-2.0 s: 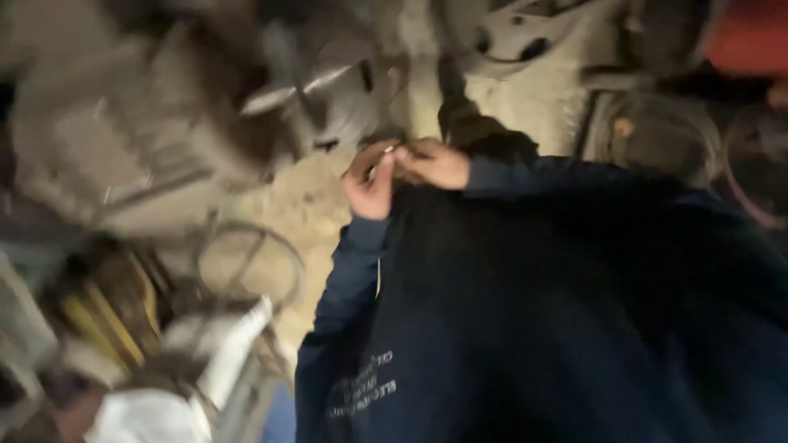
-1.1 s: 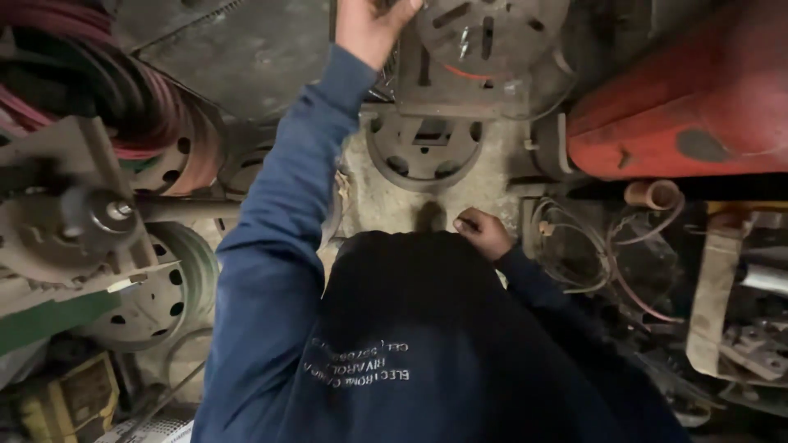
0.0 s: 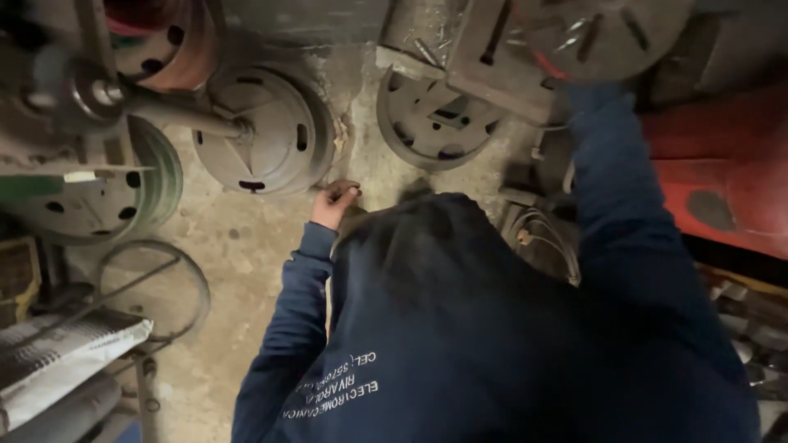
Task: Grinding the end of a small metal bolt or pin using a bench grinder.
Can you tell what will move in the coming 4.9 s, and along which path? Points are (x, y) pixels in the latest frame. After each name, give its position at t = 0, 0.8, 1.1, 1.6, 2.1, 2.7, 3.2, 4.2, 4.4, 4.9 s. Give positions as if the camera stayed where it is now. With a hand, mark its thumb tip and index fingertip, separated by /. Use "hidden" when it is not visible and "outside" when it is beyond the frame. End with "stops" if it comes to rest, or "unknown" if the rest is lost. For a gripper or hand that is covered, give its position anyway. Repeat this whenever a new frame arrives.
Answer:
small metal bolt: hidden hidden hidden (410, 113) (301, 166) (267, 141) (271, 125) (254, 133) stops
left hand: (354, 190)/(356, 186) (363, 184)/(367, 179) (364, 182)/(368, 179) (356, 164)/(363, 155) (278, 177)/(285, 169) (243, 148)/(239, 138) (241, 133)/(240, 123) (250, 143)/(253, 131) (254, 143)/(259, 131) (250, 139)/(261, 133)
right hand: (568, 22)/(554, 5) (567, 47)/(568, 28) (546, 42)/(552, 24) (423, 122)/(431, 115) (306, 174)/(313, 165) (279, 144)/(286, 145) (295, 120)/(287, 120) (252, 136)/(246, 130) (254, 135)/(245, 128) (252, 129)/(242, 121)

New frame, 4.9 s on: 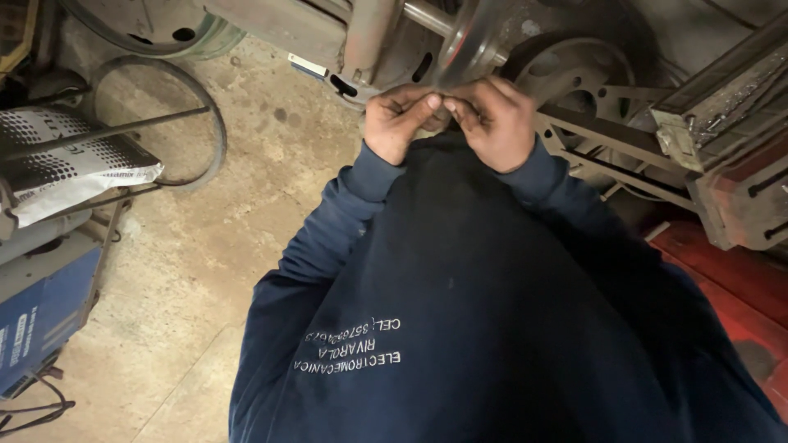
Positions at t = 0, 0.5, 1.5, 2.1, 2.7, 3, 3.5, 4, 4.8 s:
right hand: (456, 99)/(454, 88) (455, 97)/(455, 89) (454, 97)/(458, 92) (458, 93)/(460, 96) (463, 90)/(459, 105) (466, 88)/(459, 105) (466, 87)/(458, 110) (463, 91)/(445, 104) (460, 93)/(448, 115)

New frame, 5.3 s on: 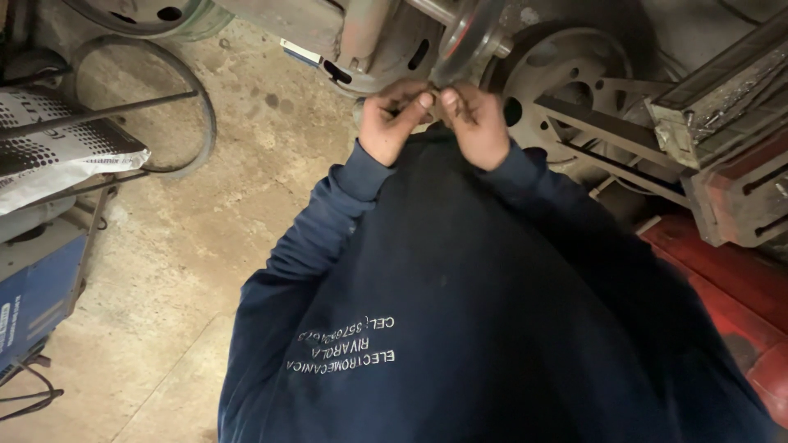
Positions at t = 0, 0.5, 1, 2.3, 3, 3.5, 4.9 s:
small metal bolt: (437, 91) (441, 92) (442, 85) (452, 79) (447, 79) (446, 96) (447, 83)
right hand: (446, 92)/(446, 111) (453, 101)/(449, 85) (450, 90)/(451, 80) (474, 75)/(455, 99) (472, 70)/(463, 101) (446, 105)/(451, 92) (454, 84)/(457, 79)

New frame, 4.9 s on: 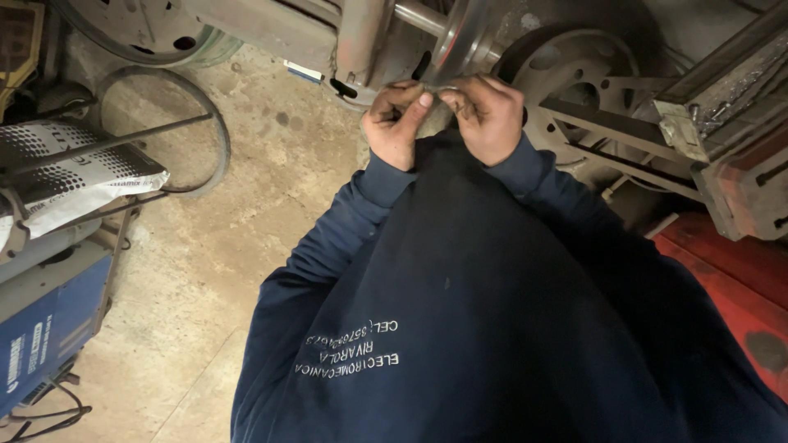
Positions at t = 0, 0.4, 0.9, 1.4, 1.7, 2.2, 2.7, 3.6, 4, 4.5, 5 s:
right hand: (444, 91)/(448, 85) (443, 94)/(447, 94) (453, 85)/(447, 107) (459, 85)/(453, 114) (462, 82)/(454, 113) (466, 78)/(455, 111) (462, 75)/(452, 102) (445, 104)/(448, 95) (452, 96)/(445, 97) (455, 94)/(444, 102) (457, 92)/(448, 111)

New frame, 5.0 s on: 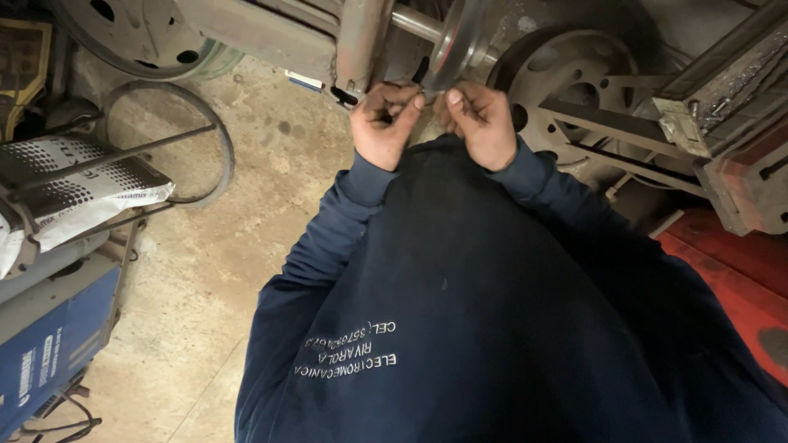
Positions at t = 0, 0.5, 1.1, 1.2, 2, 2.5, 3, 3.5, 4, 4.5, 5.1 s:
small metal bolt: (436, 92) (437, 93) (438, 92) (438, 92) (423, 110) (434, 108) (442, 100) stops
left hand: (421, 101)/(415, 96) (422, 102)/(416, 97) (422, 103)/(418, 97) (422, 103)/(416, 101) (407, 112)/(405, 94) (417, 121)/(421, 105) (421, 101)/(416, 91) (420, 100)/(417, 93) (425, 98)/(420, 93) (427, 95)/(424, 94) (421, 101)/(420, 92)
right hand: (449, 92)/(442, 112) (455, 89)/(445, 118) (459, 88)/(448, 121) (458, 89)/(448, 118) (426, 124)/(435, 114) (443, 111)/(447, 101) (448, 105)/(454, 95) (447, 98)/(452, 95) (454, 90)/(451, 101) (463, 82)/(446, 107) (461, 90)/(450, 112)

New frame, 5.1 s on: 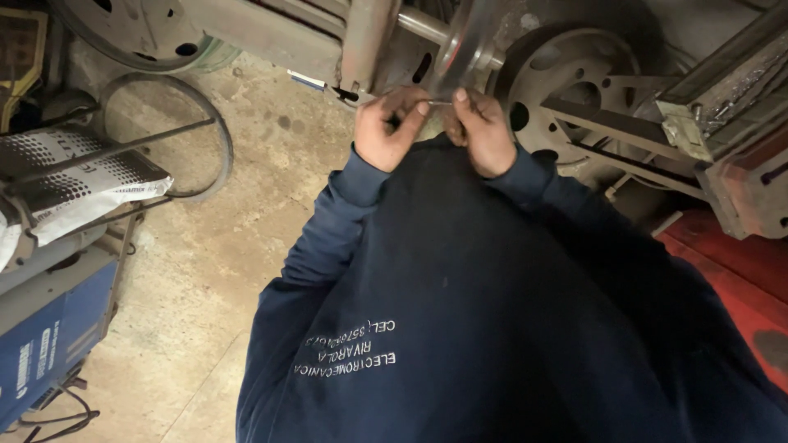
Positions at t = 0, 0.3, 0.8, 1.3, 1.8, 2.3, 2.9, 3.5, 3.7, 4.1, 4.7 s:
small metal bolt: (441, 102) (440, 101) (438, 99) (440, 97) (439, 94) (435, 95) (427, 113) (441, 102) (443, 103) (451, 105) (503, 152)
left hand: (423, 103)/(421, 94) (425, 108)/(422, 99) (420, 100)/(421, 99) (421, 101)/(430, 109) (416, 95)/(431, 106) (410, 92)/(424, 105) (414, 100)/(415, 113) (430, 104)/(432, 99) (430, 103)/(432, 100) (438, 109)/(440, 105) (484, 150)/(485, 141)
right hand: (462, 92)/(451, 114) (456, 102)/(457, 93) (452, 94)/(459, 91) (462, 85)/(449, 98) (463, 84)/(449, 83) (460, 88)/(450, 104) (428, 124)/(432, 109) (439, 108)/(435, 103) (439, 110)/(437, 106) (448, 113)/(446, 111) (498, 163)/(507, 149)

